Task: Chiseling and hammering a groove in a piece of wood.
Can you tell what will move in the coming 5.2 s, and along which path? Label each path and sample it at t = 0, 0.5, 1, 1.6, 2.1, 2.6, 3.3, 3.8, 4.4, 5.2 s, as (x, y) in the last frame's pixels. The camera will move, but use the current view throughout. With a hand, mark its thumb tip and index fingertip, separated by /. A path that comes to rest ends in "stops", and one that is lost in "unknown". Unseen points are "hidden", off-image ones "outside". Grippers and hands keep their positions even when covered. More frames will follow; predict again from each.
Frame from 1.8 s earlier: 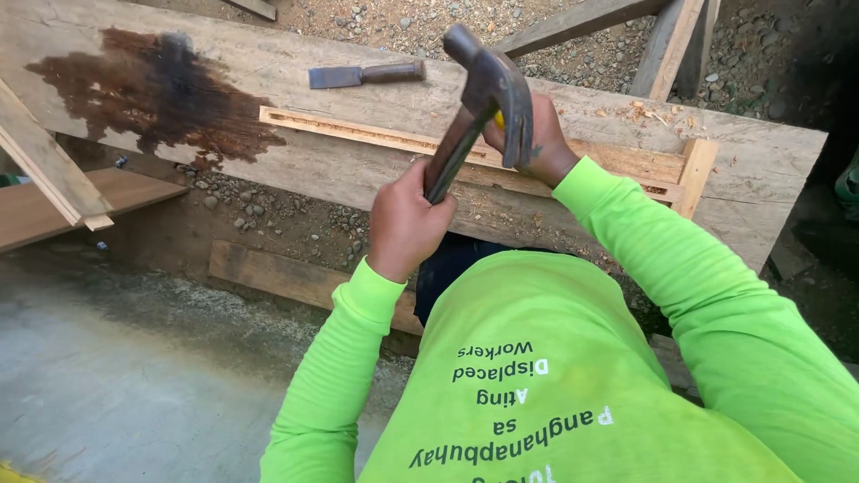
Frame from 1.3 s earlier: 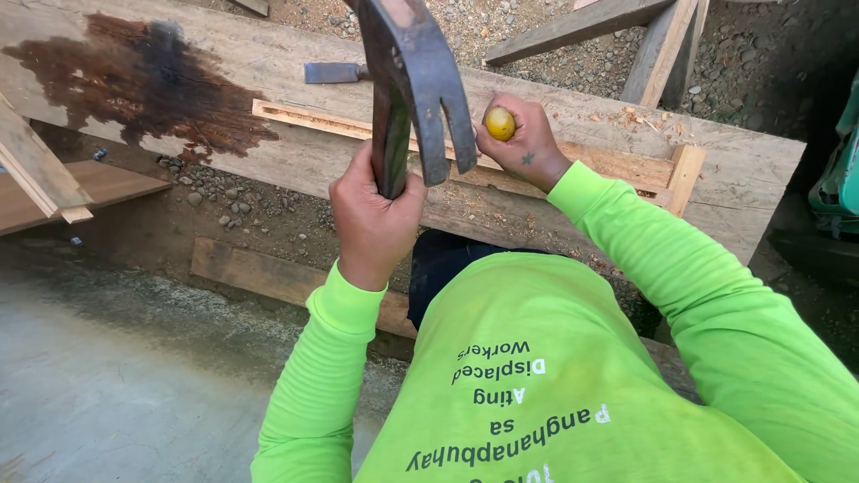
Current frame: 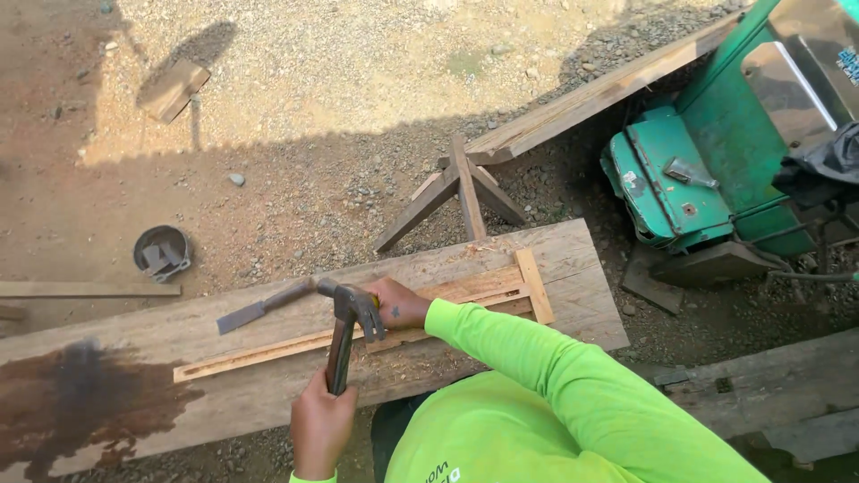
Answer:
claw hammer: (345, 329) (333, 331) (329, 334) (294, 394) (311, 445) (327, 456) (340, 469) (348, 473) outside (310, 463)
yellow-handled narrow chisel: hidden (366, 300) (363, 300) (356, 312) (366, 321) (497, 284) (522, 299) (507, 290) (360, 331) (362, 321)
left hand: (352, 388)/(338, 375) (340, 385)/(325, 372) (330, 393)/(318, 379) (316, 437)/(309, 439) outside outside outside outside outside outside
right hand: (359, 324)/(360, 314) (351, 321)/(354, 311) (348, 322)/(354, 313) (326, 325)/(340, 318) (328, 342)/(335, 335) (445, 291)/(473, 281) (462, 300)/(495, 290) (454, 305)/(474, 283) (323, 361)/(329, 338) (327, 348)/(323, 325)

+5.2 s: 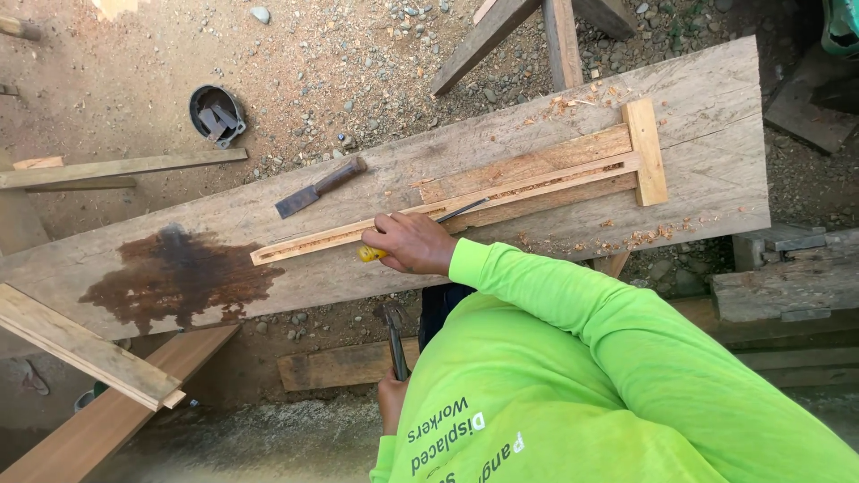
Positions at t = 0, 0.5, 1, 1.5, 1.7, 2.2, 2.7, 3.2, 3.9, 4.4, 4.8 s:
claw hammer: (396, 345) (373, 323) (347, 312) (366, 296) (344, 303) (357, 287) (367, 282) (372, 280) (368, 315) (375, 317) (374, 322)
left hand: (418, 369)/(408, 370) (401, 361)/(396, 365) (387, 335)/(380, 335) (391, 328)/(387, 325) (381, 317)/(375, 316) (385, 318)/(381, 317) (394, 314)/(390, 311) (397, 313)/(394, 310) (397, 344)/(391, 343) (403, 344)/(398, 343) (403, 349)/(399, 347)
right hand: (384, 262)/(374, 241) (399, 255)/(400, 229) (378, 253)/(377, 236) (378, 242)/(379, 232) (379, 240)/(380, 232) (383, 240)/(382, 231) (382, 237)/(383, 231) (390, 246)/(390, 227) (386, 272)/(392, 256) (378, 247)/(388, 234) (384, 253)/(390, 240)

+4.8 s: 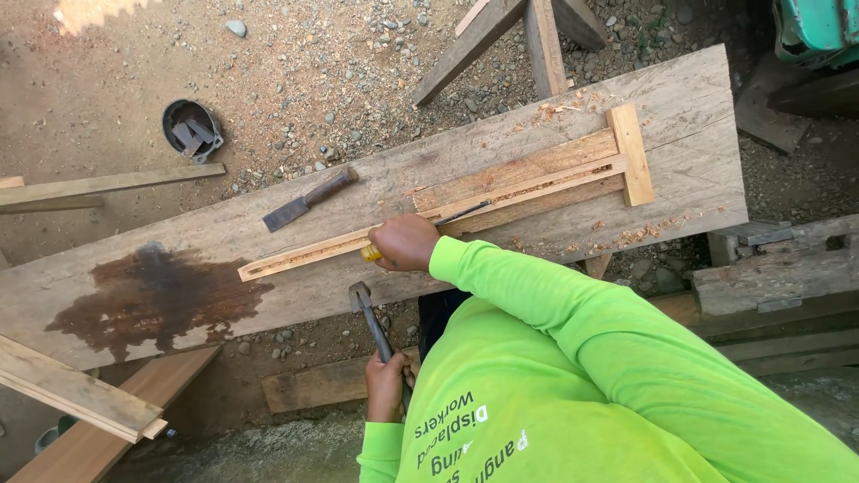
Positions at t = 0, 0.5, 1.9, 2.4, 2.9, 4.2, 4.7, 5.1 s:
claw hammer: (374, 330) (349, 312) (361, 300) (406, 306) (404, 322) (407, 362) (439, 389) (431, 365)
yellow-handled narrow chisel: (417, 232) (418, 230) (422, 230) (527, 167) (573, 192) (544, 278) (567, 356) (598, 338)
left hand: (406, 356)/(401, 355) (385, 335)/(379, 333) (392, 323)/(391, 321) (429, 344)/(427, 343) (423, 356)/(421, 354) (429, 387)/(422, 391) (453, 422)/(446, 412) (451, 401)/(452, 393)
right hand: (384, 261)/(389, 248) (378, 257)/(390, 245) (388, 260)/(394, 246) (487, 193)/(496, 184) (495, 204)/(519, 180) (497, 287)/(501, 266) (561, 375)/(561, 361) (595, 357)/(595, 355)

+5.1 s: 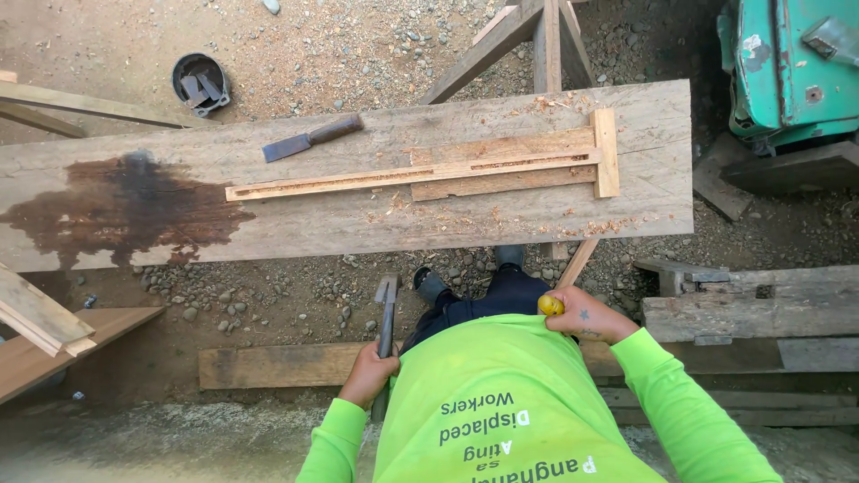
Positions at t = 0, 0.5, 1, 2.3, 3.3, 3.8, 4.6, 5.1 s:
claw hammer: (387, 322) (452, 303) (463, 280) (425, 262) (433, 271) stops
yellow-handled narrow chisel: (553, 307) (604, 273) (639, 235) (678, 182) (686, 249) (677, 175) (448, 143) (449, 147)
left hand: (398, 361)/(401, 353) (469, 341)/(463, 332) (474, 318)/(470, 313) (437, 288)/(431, 296) (459, 279)/(464, 293) (458, 284)/(454, 296) stops
right hand: (548, 325)/(548, 323) (606, 292)/(598, 285) (622, 257)/(632, 255) (662, 198)/(651, 183) (676, 268)/(666, 260) (659, 201)/(670, 198) (429, 158)/(442, 154) (442, 166)/(444, 159)

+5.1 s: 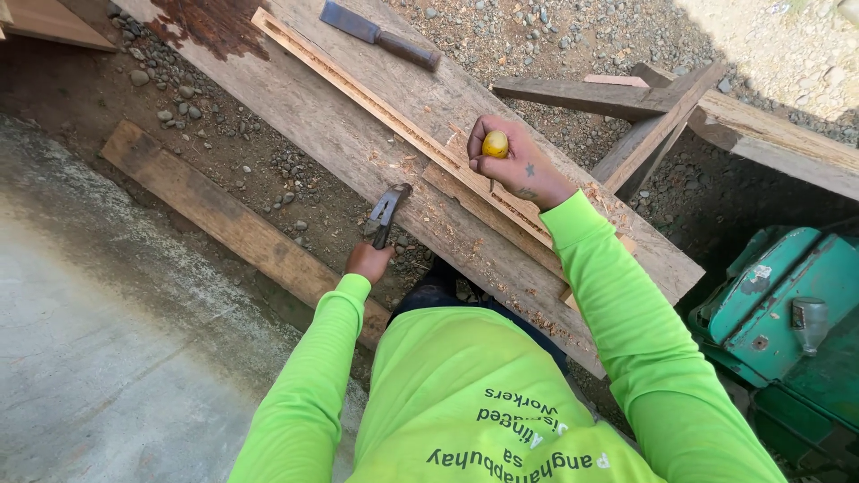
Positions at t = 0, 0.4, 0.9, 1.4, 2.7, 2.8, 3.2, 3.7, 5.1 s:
claw hammer: (385, 219) (386, 214) (387, 216) (388, 216) (401, 189) (409, 162) (440, 153) (454, 168) (417, 306)
yellow-handled narrow chisel: (495, 152) (506, 149) (507, 148) (503, 151) (484, 156) (483, 154) (487, 152) hidden (563, 207)
left hand: (392, 248)/(383, 257) (389, 245)/(380, 255) (392, 246)/(382, 254) (391, 246)/(382, 255) (414, 220)/(402, 231) (413, 195)/(402, 213) (422, 200)/(411, 196) (423, 208)/(413, 204) (418, 336)/(407, 334)
right hand: (475, 161)/(482, 158) (472, 152)/(488, 158) (478, 148)/(490, 156) (477, 151)/(486, 159) (458, 174)/(475, 171) (459, 173)/(475, 170) (459, 175)/(464, 167) (459, 181)/(464, 160) (532, 208)/(547, 209)

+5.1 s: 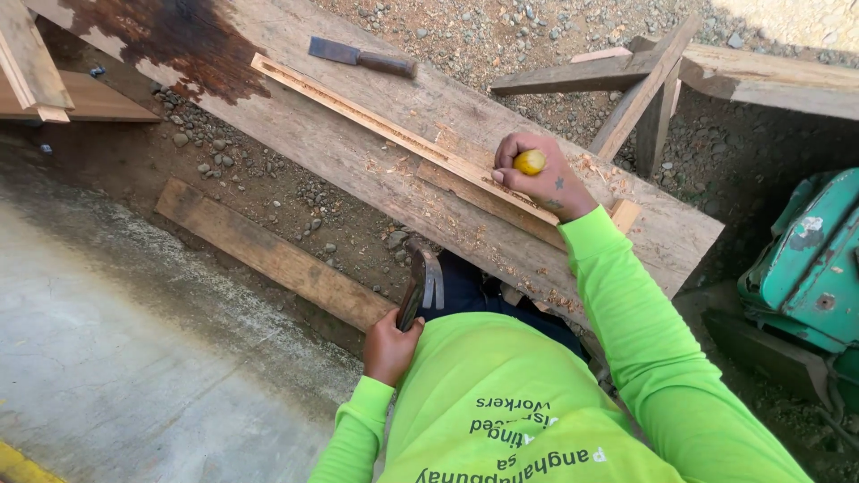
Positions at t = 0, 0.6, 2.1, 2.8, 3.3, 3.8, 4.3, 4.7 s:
claw hammer: (417, 291) (433, 247) (402, 224) (400, 217) (401, 218) (401, 219) (401, 219) (395, 208)
yellow-handled narrow chisel: (528, 165) (606, 235) (466, 120) (448, 107) (450, 106) (450, 109) (451, 111) (456, 121)
left hand: (422, 319)/(412, 320) (422, 276)/(414, 268) (392, 256)/(385, 255) (391, 250)/(381, 252) (391, 250)/(381, 253) (391, 251)/(382, 254) (389, 252)/(379, 255) (391, 245)/(379, 246)
right hand: (497, 172)/(512, 170) (586, 214)/(588, 219) (436, 134)/(455, 127) (425, 124)/(437, 112) (428, 125)/(440, 113) (429, 128)/(439, 116) (437, 131)/(441, 115) (450, 144)/(451, 130)

